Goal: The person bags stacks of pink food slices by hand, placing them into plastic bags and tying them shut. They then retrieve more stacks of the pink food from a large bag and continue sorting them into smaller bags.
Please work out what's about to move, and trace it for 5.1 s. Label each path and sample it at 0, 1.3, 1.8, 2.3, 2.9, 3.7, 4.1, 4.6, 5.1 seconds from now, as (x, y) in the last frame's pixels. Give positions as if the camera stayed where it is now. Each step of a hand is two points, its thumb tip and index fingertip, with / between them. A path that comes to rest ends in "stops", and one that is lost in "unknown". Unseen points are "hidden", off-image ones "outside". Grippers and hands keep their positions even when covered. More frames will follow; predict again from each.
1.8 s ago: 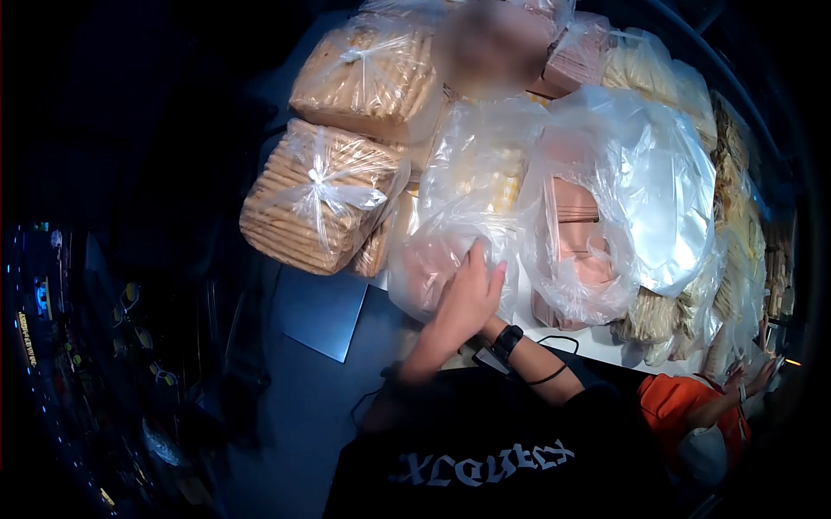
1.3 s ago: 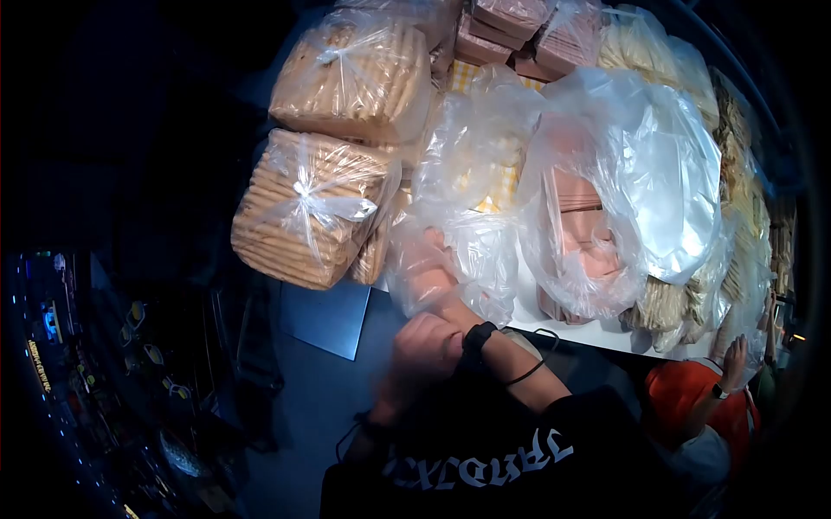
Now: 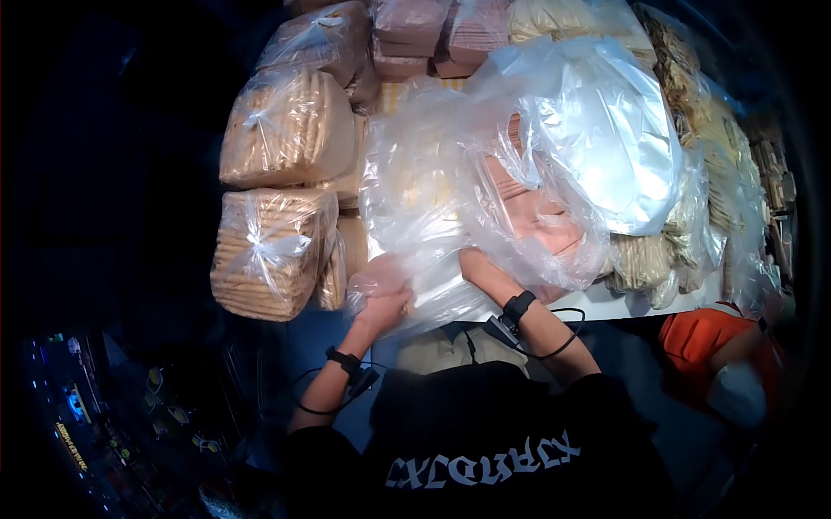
small clear plastic bag: (415, 279) (445, 271) (440, 278) (445, 273) (436, 265) (430, 269) (434, 274) (427, 278) (427, 284)
large clear plastic bag of pink slices: (532, 208) (518, 170) (520, 204) (527, 225) (527, 225) (527, 225) (527, 225) (528, 215) (534, 198)
stack of pink slices: (380, 279) (398, 271) (394, 267) (403, 256) (403, 258) (394, 263) (403, 266) (400, 264) hidden
stack of pink slices: (510, 178) (508, 166) (539, 215) (481, 394) (438, 277) (422, 289) (434, 294) (430, 291) (427, 288)
left hand: (400, 309)/(405, 299) (409, 287)/(407, 281) (414, 279)/(408, 286) (411, 250)/(413, 249) (406, 272)/(412, 273) (396, 278)/(401, 273) (426, 269)/(426, 264) (435, 282)/(426, 272) (566, 195)/(560, 128)
right hand: (452, 273)/(460, 249) (481, 131)/(468, 139) (559, 209)/(535, 211) (472, 399)/(461, 371) (424, 271)/(447, 240) (425, 266)/(439, 252) (443, 262)/(444, 261) (516, 293)/(506, 292) (584, 147)/(589, 126)

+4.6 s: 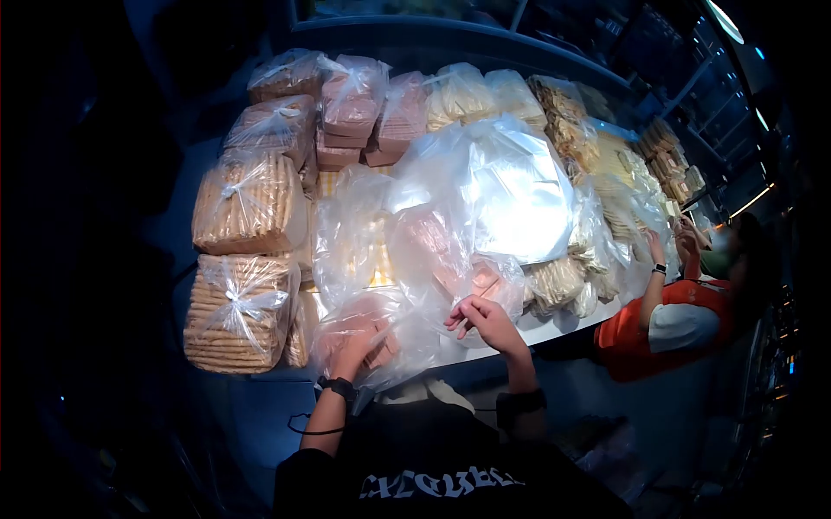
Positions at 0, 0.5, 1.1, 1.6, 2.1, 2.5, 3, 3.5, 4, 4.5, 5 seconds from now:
large clear plastic bag of pink slices: (454, 266) (460, 248) (449, 230) (432, 235) (430, 257) (448, 275) stops
stack of pink slices: (348, 331) hidden hidden (347, 350) (347, 350) (347, 350) (347, 350) (347, 350) hidden hidden hidden
stack of pink slices: (380, 348) (377, 346) (374, 343) (374, 343) (374, 343) (374, 343) (374, 343) (374, 343) (376, 344) (364, 347) (365, 338)
stack of pink slices: hidden hidden (443, 234) (420, 224) (423, 231) (475, 246) (464, 383) (359, 371) (440, 346) (388, 311) (409, 303)
left hand: (386, 334)/(375, 329) (482, 226)/(473, 181) (430, 153)/(422, 164) (388, 195)/(385, 198) (380, 230)/(362, 213) (411, 287)/(380, 244) (426, 386)/(431, 337) (348, 391)/(336, 360) (362, 360)/(361, 355) (375, 287)/(388, 266) (397, 342)/(403, 324)
right hand: (460, 310)/(452, 314) (490, 195)/(491, 180) (447, 228)/(444, 221) (426, 255)/(422, 243) (435, 264)/(432, 248) (476, 257)/(492, 225) (505, 382)/(523, 336) (384, 380)/(390, 342) (446, 353)/(469, 314) (381, 325)/(408, 300) (393, 318)/(426, 294)

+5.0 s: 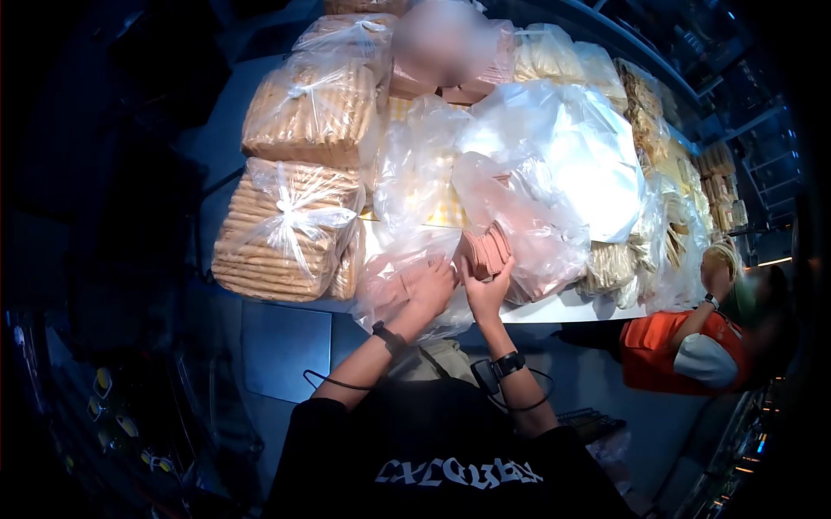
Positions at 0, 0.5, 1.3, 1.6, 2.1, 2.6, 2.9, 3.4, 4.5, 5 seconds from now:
small clear plastic bag: (409, 279) (412, 282) (426, 276) (421, 282) (426, 283) (433, 276) (423, 286) (423, 286) (423, 286) (422, 276)
large clear plastic bag of pink slices: (526, 227) (526, 227) (526, 227) (526, 227) (515, 226) (494, 218) (492, 223) (514, 221) (532, 221) (521, 212)
stack of pink slices: (484, 250) (457, 259) (447, 267) (441, 261) (448, 258) stops
stack of pink slices: hidden hidden hidden hidden hidden (555, 258) (553, 251) (550, 236) (625, 270) (595, 257)
left hand: (449, 289)/(459, 271) (442, 290)/(443, 277) (458, 222)/(453, 221) (431, 224)/(429, 215) (503, 344)/(507, 331) (524, 280)/(517, 265) (542, 312)/(528, 301) (539, 271)/(528, 264) (579, 123)/(570, 109) (442, 314)/(438, 309)
right hand: (460, 263)/(498, 245) (450, 277)/(475, 252) (447, 262)/(457, 256) (445, 243)/(454, 241) (575, 246)/(564, 253) (518, 209)/(523, 208) (525, 217)/(529, 218) (557, 217)/(553, 222) (621, 284)/(600, 253) (614, 278)/(570, 247)

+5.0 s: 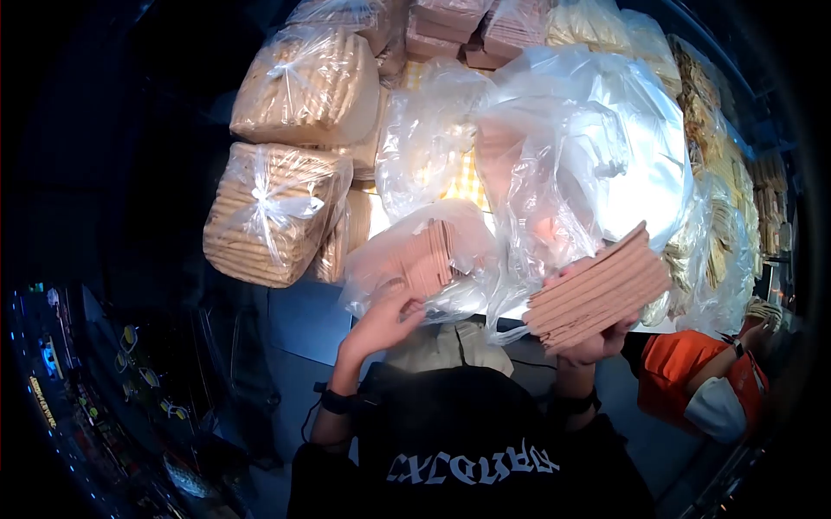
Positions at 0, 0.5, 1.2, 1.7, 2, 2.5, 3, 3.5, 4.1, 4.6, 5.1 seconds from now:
small clear plastic bag: (418, 262) (420, 256) (450, 252) (458, 263) (450, 262) (446, 264) (447, 263) (444, 261) (452, 259) (457, 262) (454, 254)
stack of pink slices: (597, 291) (390, 305) (476, 229) (468, 238) (456, 245) (452, 209) (460, 210) (448, 219) (439, 222) (432, 215) (430, 214)
left hand: (422, 313)/(421, 305) (405, 299)/(412, 281) (478, 255)/(483, 229) (474, 215)/(475, 211) (466, 212)/(475, 198) (456, 217)/(468, 194) (443, 208)/(460, 192) (432, 203)/(443, 189) (440, 211)/(446, 198) (440, 206)/(447, 201) (438, 203)/(447, 201)
right hand: (618, 322)/(577, 262) (419, 272)/(398, 278) (478, 230)/(508, 222) (472, 250)/(498, 229) (463, 258)/(481, 236) (456, 220)/(482, 199) (461, 224)/(473, 205) (464, 232)/(466, 209) (462, 225)/(468, 202) (457, 219)/(463, 193) (464, 234)/(468, 204)

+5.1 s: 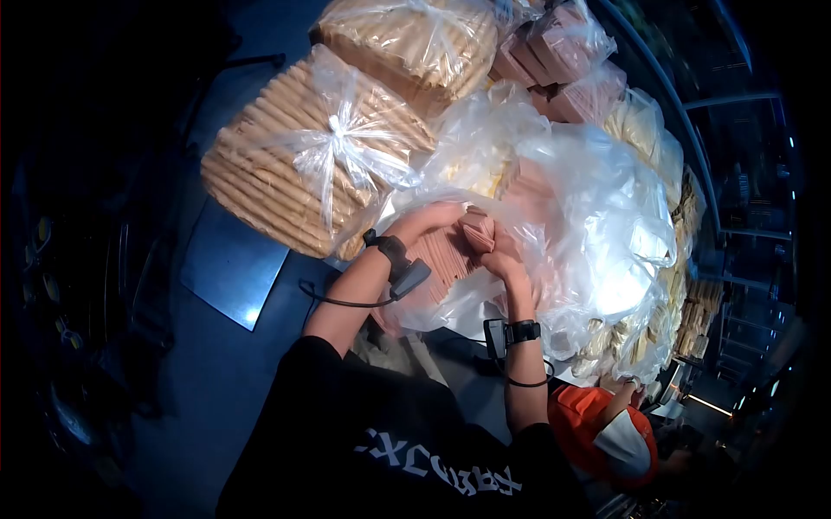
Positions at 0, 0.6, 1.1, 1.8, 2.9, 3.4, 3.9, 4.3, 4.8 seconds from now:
small clear plastic bag: (441, 263) (447, 262) (453, 261) (486, 259) (456, 262) stops
stack of pink slices: (478, 231) (481, 238) (481, 236) (497, 238) (481, 234) stops
left hand: (463, 216)/(466, 215) (470, 212)/(468, 209) (473, 211)/(466, 207) (497, 229)/(496, 223) (494, 230)/(495, 225) (476, 232)/(475, 212) (464, 244)/(463, 218) (457, 254)/(458, 223) (485, 232)/(474, 231)
right hand: (480, 255)/(491, 229) (473, 245)/(488, 244) (481, 245)/(500, 242) (582, 235)/(573, 247) (491, 253)/(498, 240) (494, 242)/(506, 229) (486, 238)/(482, 218) stops

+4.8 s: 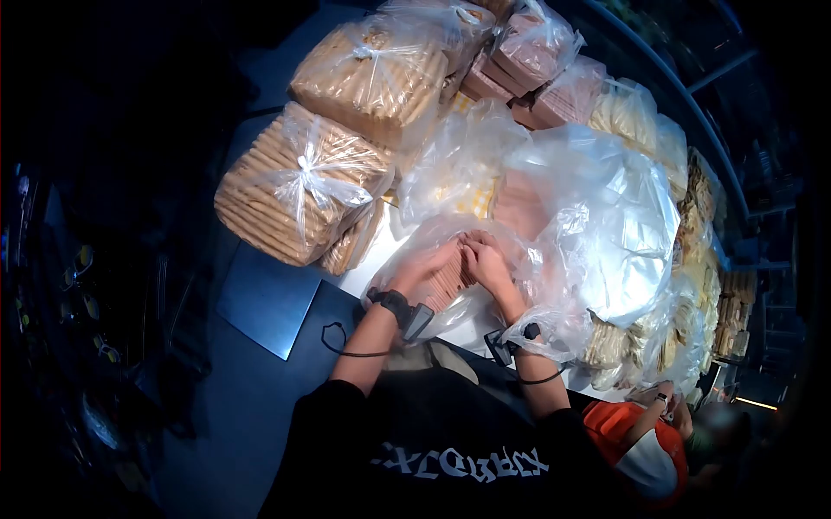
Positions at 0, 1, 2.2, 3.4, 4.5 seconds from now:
small clear plastic bag: (444, 272) (433, 263) (446, 247) (441, 268) (441, 268)
large clear plastic bag of pink slices: (545, 253) (545, 253) (545, 253) (587, 249) (531, 245)
stack of pink slices: (467, 247) (455, 229) (466, 219) hidden hidden
left hand: (461, 242)/(457, 245) (378, 273)/(388, 266) (425, 223)/(429, 222) (597, 184)/(586, 183) (518, 313)/(513, 297)
right hand: (470, 245)/(465, 235) (478, 278)/(466, 261) (497, 226)/(488, 218) (563, 271)/(559, 259) (541, 288)/(541, 272)

